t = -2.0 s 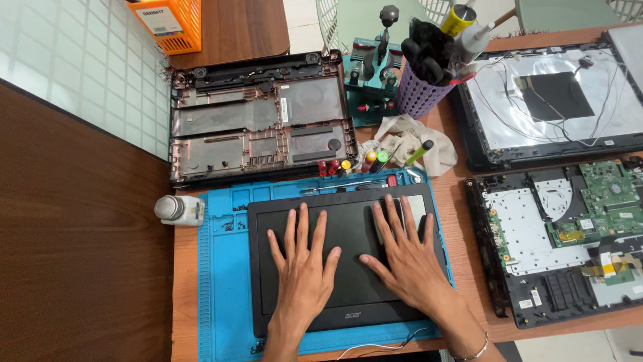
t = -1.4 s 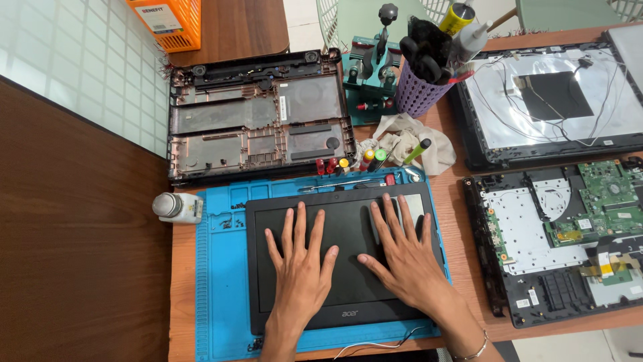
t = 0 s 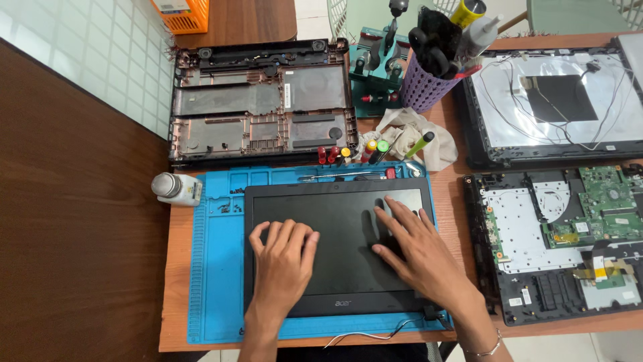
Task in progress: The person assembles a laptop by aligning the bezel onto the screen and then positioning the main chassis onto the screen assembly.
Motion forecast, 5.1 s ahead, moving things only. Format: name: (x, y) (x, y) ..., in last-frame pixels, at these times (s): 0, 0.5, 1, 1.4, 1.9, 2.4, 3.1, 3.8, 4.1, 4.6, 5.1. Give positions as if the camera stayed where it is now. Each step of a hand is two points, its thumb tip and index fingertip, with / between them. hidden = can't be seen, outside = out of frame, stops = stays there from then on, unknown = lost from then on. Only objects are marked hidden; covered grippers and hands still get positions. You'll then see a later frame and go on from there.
black Acer laptop screen assembly with bezel: (340, 245) (340, 245) (343, 245) (339, 245) (337, 248) (333, 250) (333, 251) (333, 257) stops
left hand: (314, 236)/(311, 238) (294, 218)/(291, 201) (292, 202)/(289, 182) (288, 197)/(287, 180) (284, 196)/(283, 186) (316, 201)/(316, 186) (354, 192)/(350, 185) (358, 191)/(352, 193) (368, 194)/(361, 193) (372, 192)/(365, 192) (380, 190)/(371, 194)
right hand: (375, 250)/(379, 208) (387, 218)/(389, 181) (398, 197)/(404, 173) (392, 191)/(398, 177) (388, 189)/(395, 180) (384, 195)/(393, 181) (381, 198)/(393, 181) (382, 197)/(392, 186) (382, 194)/(392, 188) (384, 193)/(391, 189) (413, 189)/(406, 193)

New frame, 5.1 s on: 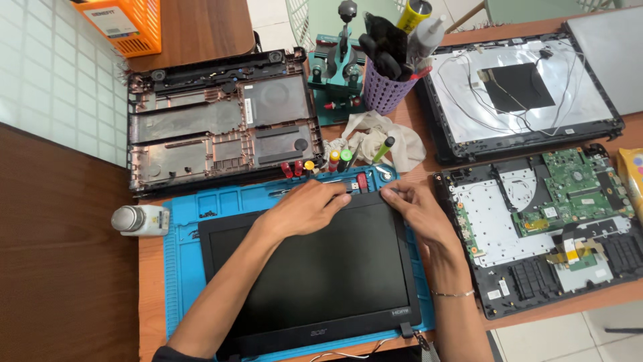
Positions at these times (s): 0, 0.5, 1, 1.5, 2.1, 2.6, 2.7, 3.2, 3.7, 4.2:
left hand: (348, 198)/(341, 202) (360, 198)/(354, 200) (335, 202)/(325, 210) (328, 210)/(323, 208) (348, 211)/(338, 208) (323, 211)/(317, 211) (324, 211)/(317, 211) (312, 214)/(307, 212) (308, 212)/(306, 210) (316, 217)/(304, 214)
right hand: (383, 192)/(377, 196) (382, 193)/(376, 197) (381, 195)/(376, 200) (373, 204)/(378, 200) (362, 206)/(367, 200) (362, 204)/(367, 199) (357, 203)/(364, 199) (333, 213)/(348, 206) stops

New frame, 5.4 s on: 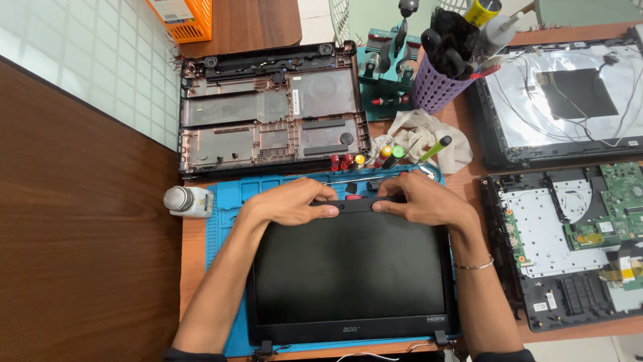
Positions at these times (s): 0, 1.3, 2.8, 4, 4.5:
left hand: (337, 214)/(335, 210) (323, 209)/(318, 209) (282, 212)/(279, 209) (249, 208)/(255, 217) (247, 208)/(251, 220)
right hand: (375, 210)/(383, 206) (347, 209)/(363, 207) (324, 209)/(339, 206) (328, 202)/(345, 203) (279, 203)/(291, 202)

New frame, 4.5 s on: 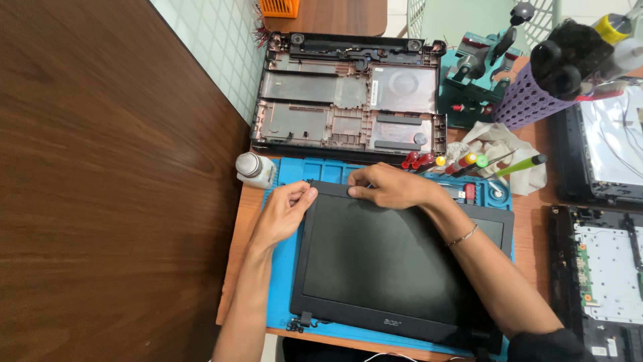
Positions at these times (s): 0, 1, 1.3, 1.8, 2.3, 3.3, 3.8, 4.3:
left hand: (315, 190)/(314, 202) (312, 217)/(309, 215) (306, 237)/(303, 236) (303, 254)/(300, 253) (299, 272)/(297, 275) (298, 301)/(292, 293) (298, 301)/(292, 297) (291, 299)/(288, 292)
right hand: (349, 192)/(359, 194) (339, 191)/(357, 192) (341, 187)/(356, 193) (341, 187)/(357, 192) (340, 187)/(355, 189) (339, 190)/(348, 187) (343, 198)/(345, 186) (437, 270)/(434, 235)

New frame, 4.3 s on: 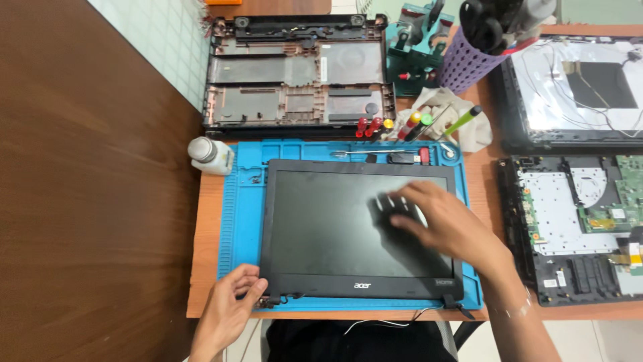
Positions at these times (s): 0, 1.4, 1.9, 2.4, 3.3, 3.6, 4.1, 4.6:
black Acer laptop screen assembly with bezel: (361, 227) (371, 225) (364, 212) (358, 199) (356, 192) stops
left hand: (264, 280)/(262, 275) (248, 284)/(244, 264) (252, 245)/(233, 239) (265, 251)/(256, 228) (248, 222)/(238, 216) (247, 220)/(236, 218) (258, 224)/(274, 221) (266, 217)/(275, 218)
right hand: (394, 224)/(388, 192) (392, 281)/(357, 251) (385, 260)/(362, 227) (382, 250)/(357, 216) (384, 242)/(362, 207) (383, 241)/(362, 206) stops

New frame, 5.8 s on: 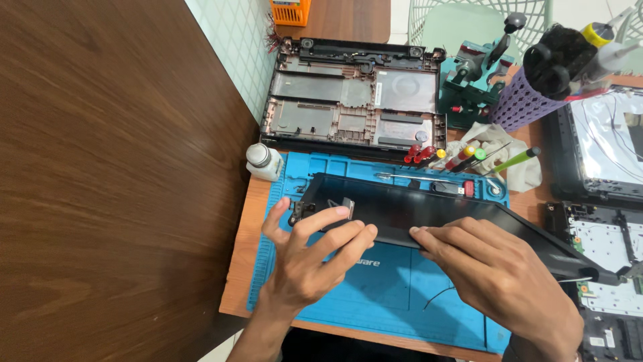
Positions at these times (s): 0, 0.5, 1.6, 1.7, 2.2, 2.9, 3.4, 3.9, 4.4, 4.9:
black Acer laptop screen assembly with bezel: (417, 215) (413, 216) (409, 218) (410, 217) (425, 215) (438, 219) (441, 222) (438, 229) (446, 233) (451, 236)
left hand: (371, 238)/(371, 237) (308, 229)/(289, 225) (355, 245)/(351, 239) (367, 245)/(366, 236) (397, 241)/(393, 238) (436, 252)/(437, 252) (436, 257)/(438, 254) (460, 269)/(462, 266) (543, 289)/(552, 286) (551, 295)/(552, 287)
right hand: (435, 267)/(414, 226) (441, 263)/(419, 225) (433, 263)/(432, 235) (431, 264)/(429, 236) (436, 261)/(441, 238) (477, 266)/(482, 249) (617, 301)/outside (566, 284)/(626, 256) (570, 289)/(636, 262) (569, 293)/(637, 261)

